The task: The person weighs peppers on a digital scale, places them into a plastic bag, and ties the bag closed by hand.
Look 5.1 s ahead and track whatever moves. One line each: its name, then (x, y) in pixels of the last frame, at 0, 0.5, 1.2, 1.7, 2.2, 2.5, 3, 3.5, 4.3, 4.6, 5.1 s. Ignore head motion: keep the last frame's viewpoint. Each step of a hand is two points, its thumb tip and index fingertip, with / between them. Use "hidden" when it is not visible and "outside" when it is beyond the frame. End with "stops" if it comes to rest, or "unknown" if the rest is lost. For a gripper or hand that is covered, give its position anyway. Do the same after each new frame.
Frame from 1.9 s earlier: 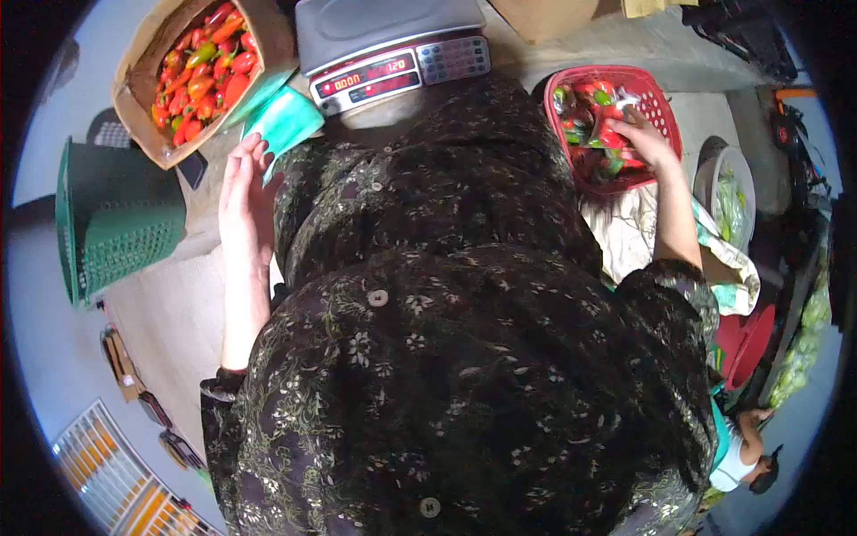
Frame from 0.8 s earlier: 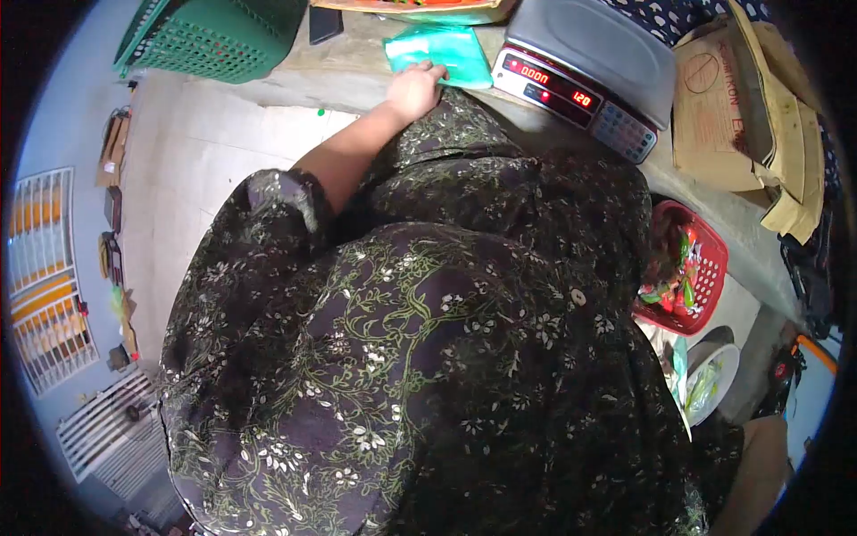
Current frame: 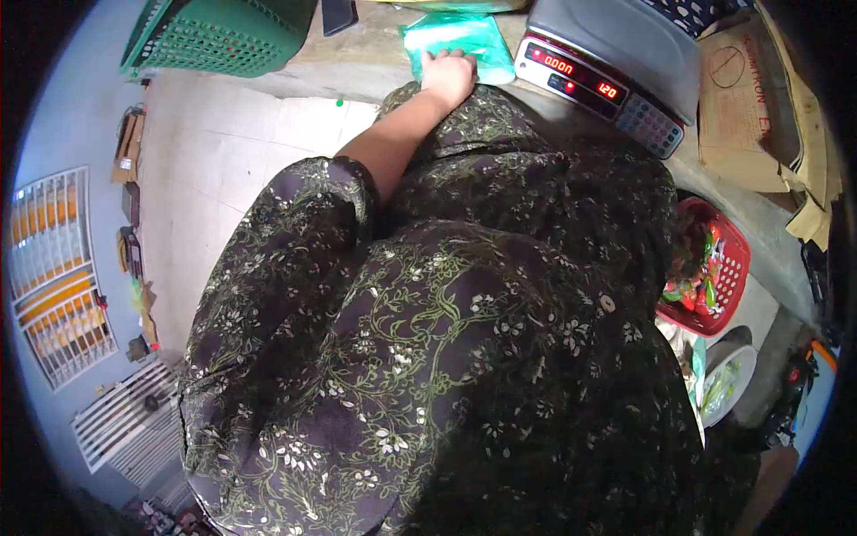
clear plastic bag: hidden hidden hidden hidden (477, 95) (486, 97) (554, 136) (644, 151) (670, 201) (664, 191) (654, 160)
clear plastic bag: hidden hidden hidden hidden hidden hidden hidden hidden (508, 101) (573, 126) (591, 130)
green pack of plastic bags: (459, 47) (456, 47) (470, 51) (474, 54) (465, 49) (469, 49) (460, 44) (458, 43) (461, 45) (477, 43) (477, 43)
left hand: (472, 75)/(467, 73) (470, 71)/(459, 67) (456, 60)/(441, 57) (440, 52)/(425, 53) (485, 124)/(476, 116) (503, 122)/(502, 100) (471, 77)/(469, 74) (465, 67)/(470, 69) (485, 83)/(487, 78) (557, 117)/(558, 114) (591, 137)/(601, 130)
right hand: (595, 344)/(620, 259) (604, 371)/(635, 297) unknown

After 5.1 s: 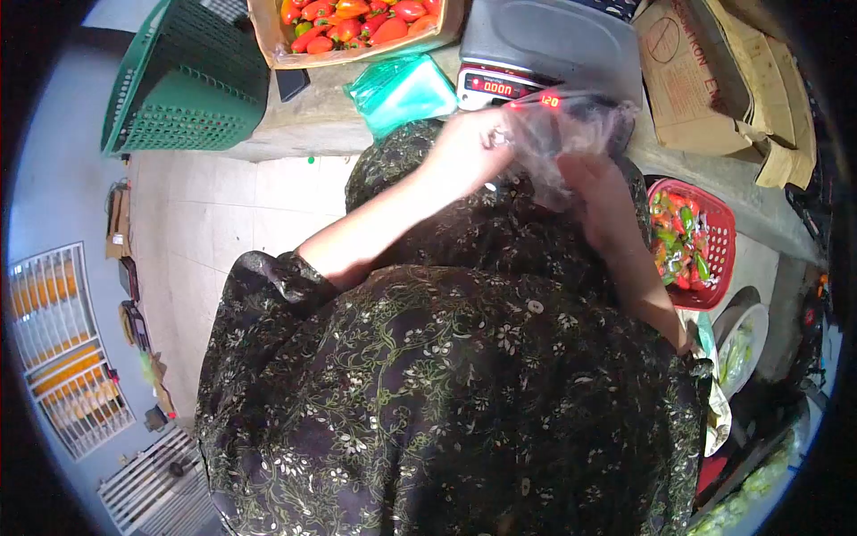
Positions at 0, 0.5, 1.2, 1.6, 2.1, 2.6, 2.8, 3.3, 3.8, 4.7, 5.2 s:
clear plastic bag: (569, 150) (569, 169) (579, 160) (598, 195) (582, 180) (600, 203) (596, 192) (589, 181) (560, 174) (538, 156) (541, 177)
clear plastic bag: (512, 141) (464, 162) (469, 121) (422, 107) (412, 110) (398, 108) (400, 106) (411, 116) (392, 103) (384, 111) hidden
left hand: (512, 146)/(521, 138) (457, 147)/(465, 159) (438, 123)/(443, 118) (402, 113)/(400, 109) (400, 93)/(390, 89) (387, 103)/(379, 108) (393, 113)/(384, 115) (397, 108)/(389, 105) (361, 80)/(376, 74) (419, 119)/(404, 120) (525, 160)/(572, 146)
right hand: (559, 161)/(551, 171) (616, 162)/(609, 173) (611, 186)/(609, 198) (611, 179)/(607, 191) (606, 178)/(605, 189) (580, 203)/(576, 200) (564, 207)/(560, 199) (562, 219)/(553, 205) (556, 217)/(544, 201) (556, 226)/(533, 210) (549, 236)/(534, 217)

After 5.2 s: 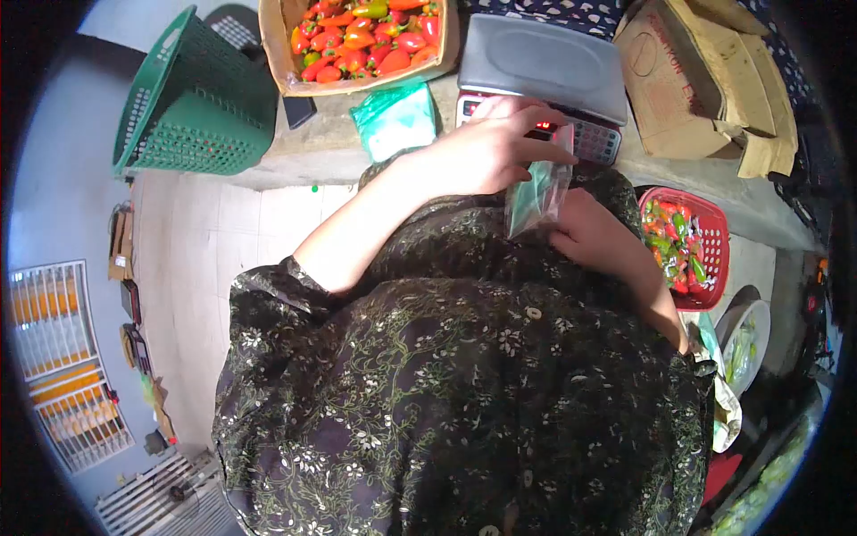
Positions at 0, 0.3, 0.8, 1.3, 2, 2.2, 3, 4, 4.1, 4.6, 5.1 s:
clear plastic bag: (540, 185) (546, 151) (556, 180) (560, 180) (567, 181) (593, 182) (595, 185) (576, 189) (569, 193) (566, 176) (542, 172)
left hand: (525, 171)/(564, 155) (546, 113)/(532, 132) (568, 165)/(551, 170) (611, 156)/(629, 115) (535, 155)/(531, 128) (570, 204)/(589, 163) (574, 202)/(563, 206) (549, 189)/(547, 193) (535, 193)/(532, 200) (549, 228)/(540, 225) (556, 219)/(554, 216)
right hand: (550, 238)/(536, 222) (582, 184)/(580, 156) (592, 154)/(586, 152) (589, 148)/(564, 146) (604, 173)/(604, 153) (596, 182)/(597, 168) (600, 180)/(597, 164) (583, 210)/(590, 211) (562, 226)/(571, 227) (551, 216)/(547, 218) (570, 198)/(554, 208)

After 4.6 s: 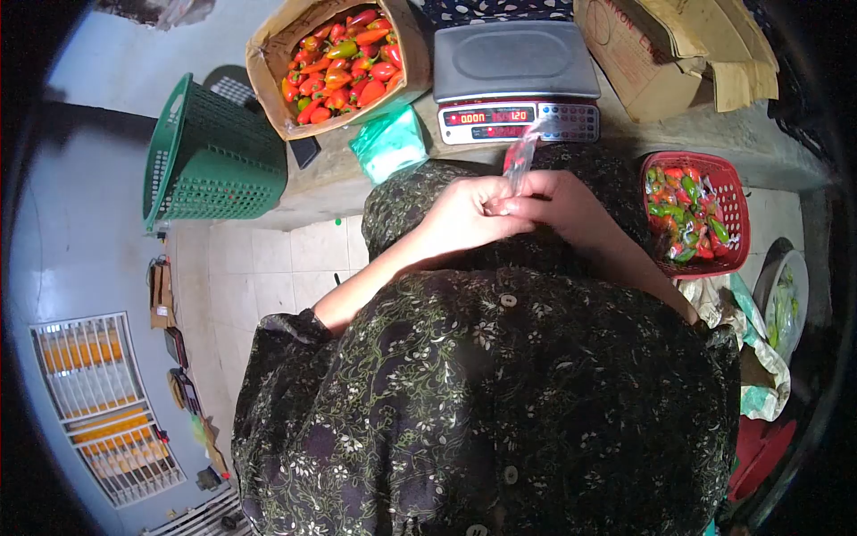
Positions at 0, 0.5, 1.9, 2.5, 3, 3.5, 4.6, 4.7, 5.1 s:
clear plastic bag: (522, 158) (494, 161) (495, 165) (500, 177) (484, 162) (483, 178) (476, 187) (480, 184) (487, 186)
left hand: (518, 216)/(509, 215) (521, 206)/(520, 203) (463, 158)/(465, 149) (479, 164)/(491, 154) (467, 155)/(474, 147) (463, 148)/(457, 149) (421, 131)/(426, 127) (389, 85)/(390, 85) (379, 48)/(375, 30)
right hand: (510, 204)/(513, 207) (527, 180)/(519, 195) (534, 191)/(548, 201) (525, 191)/(541, 205) (522, 197)/(523, 208) (503, 196)/(503, 180) (519, 196)/(508, 192) (520, 191)/(509, 191) (527, 191)/(512, 185)

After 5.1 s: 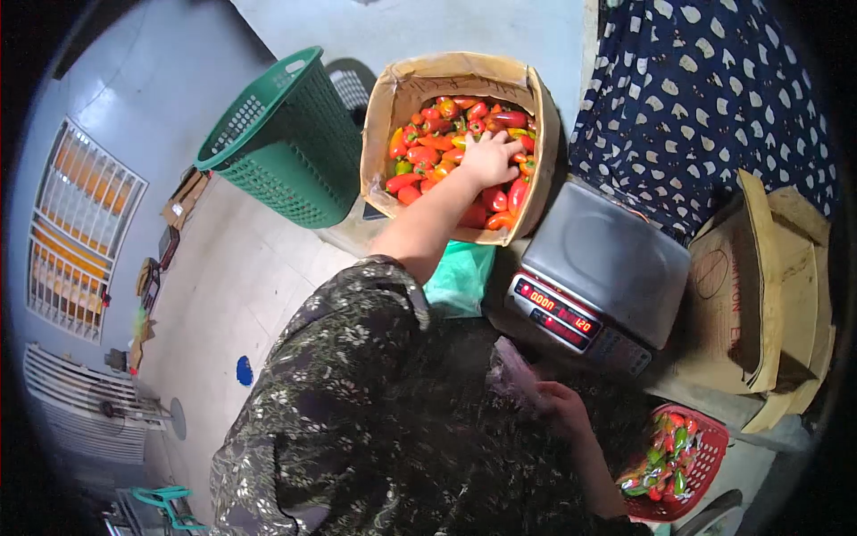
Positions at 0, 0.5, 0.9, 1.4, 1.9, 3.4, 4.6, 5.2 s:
clear plastic bag: (514, 375) (522, 367) (526, 368) (531, 366) (537, 366) (538, 363) (531, 357) (522, 359)
small green pepper: hidden hidden hidden hidden hidden (512, 97) hidden (543, 142)
left hand: (509, 170)/(518, 148) (468, 126)/(473, 106) (504, 178)/(509, 162) (519, 129)/(526, 117) (522, 120)/(522, 121) (486, 81)/(494, 85) (543, 141)/(534, 136) (542, 111)/(550, 129)
right hand: (542, 404)/(535, 387) (543, 395)/(536, 379) (547, 394)/(541, 380) (551, 391)/(542, 380) (558, 390)/(550, 381) (560, 382)/(550, 375) (555, 375)/(547, 366) (551, 383)/(540, 372)

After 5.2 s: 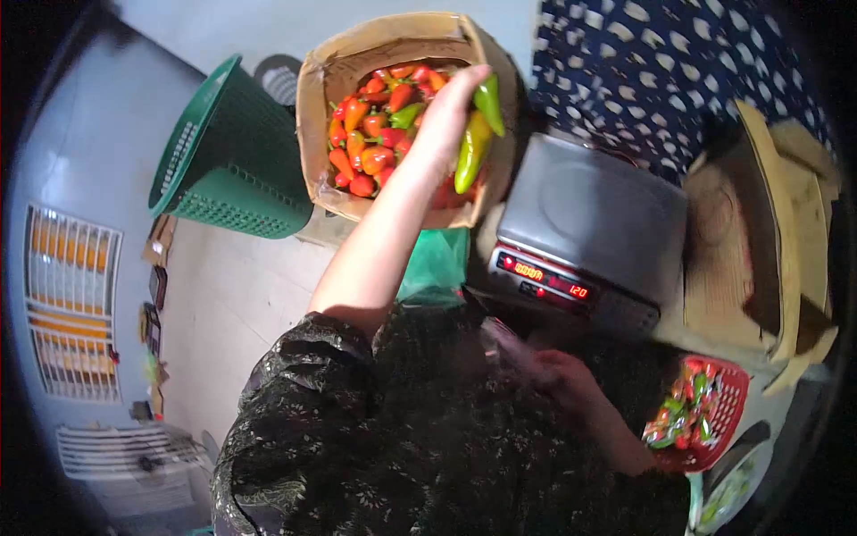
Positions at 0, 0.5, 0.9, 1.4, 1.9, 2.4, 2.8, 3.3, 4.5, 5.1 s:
clear plastic bag: (509, 348) (523, 363) (521, 356) (510, 352) (514, 345) (512, 346) (515, 351) (515, 357) (515, 354) (506, 366)
small green pepper: (489, 105) (582, 172) (624, 211) stops
long yellow-green pepper: (471, 151) (524, 178) (554, 196) (586, 216) stops
stubby green pepper: (407, 115) (407, 115) (407, 115) (398, 107) (388, 98) (378, 90) hidden hidden (556, 239) (423, 116)
left hand: (477, 70)/(493, 89) (629, 220)/(621, 198) (630, 229)/(638, 180) (428, 102)/(415, 93) (453, 125)/(426, 106) (388, 101)/(392, 93) (412, 155)/(390, 129) (583, 216)/(559, 198) (550, 255)/(550, 233) (398, 164)/(383, 145)

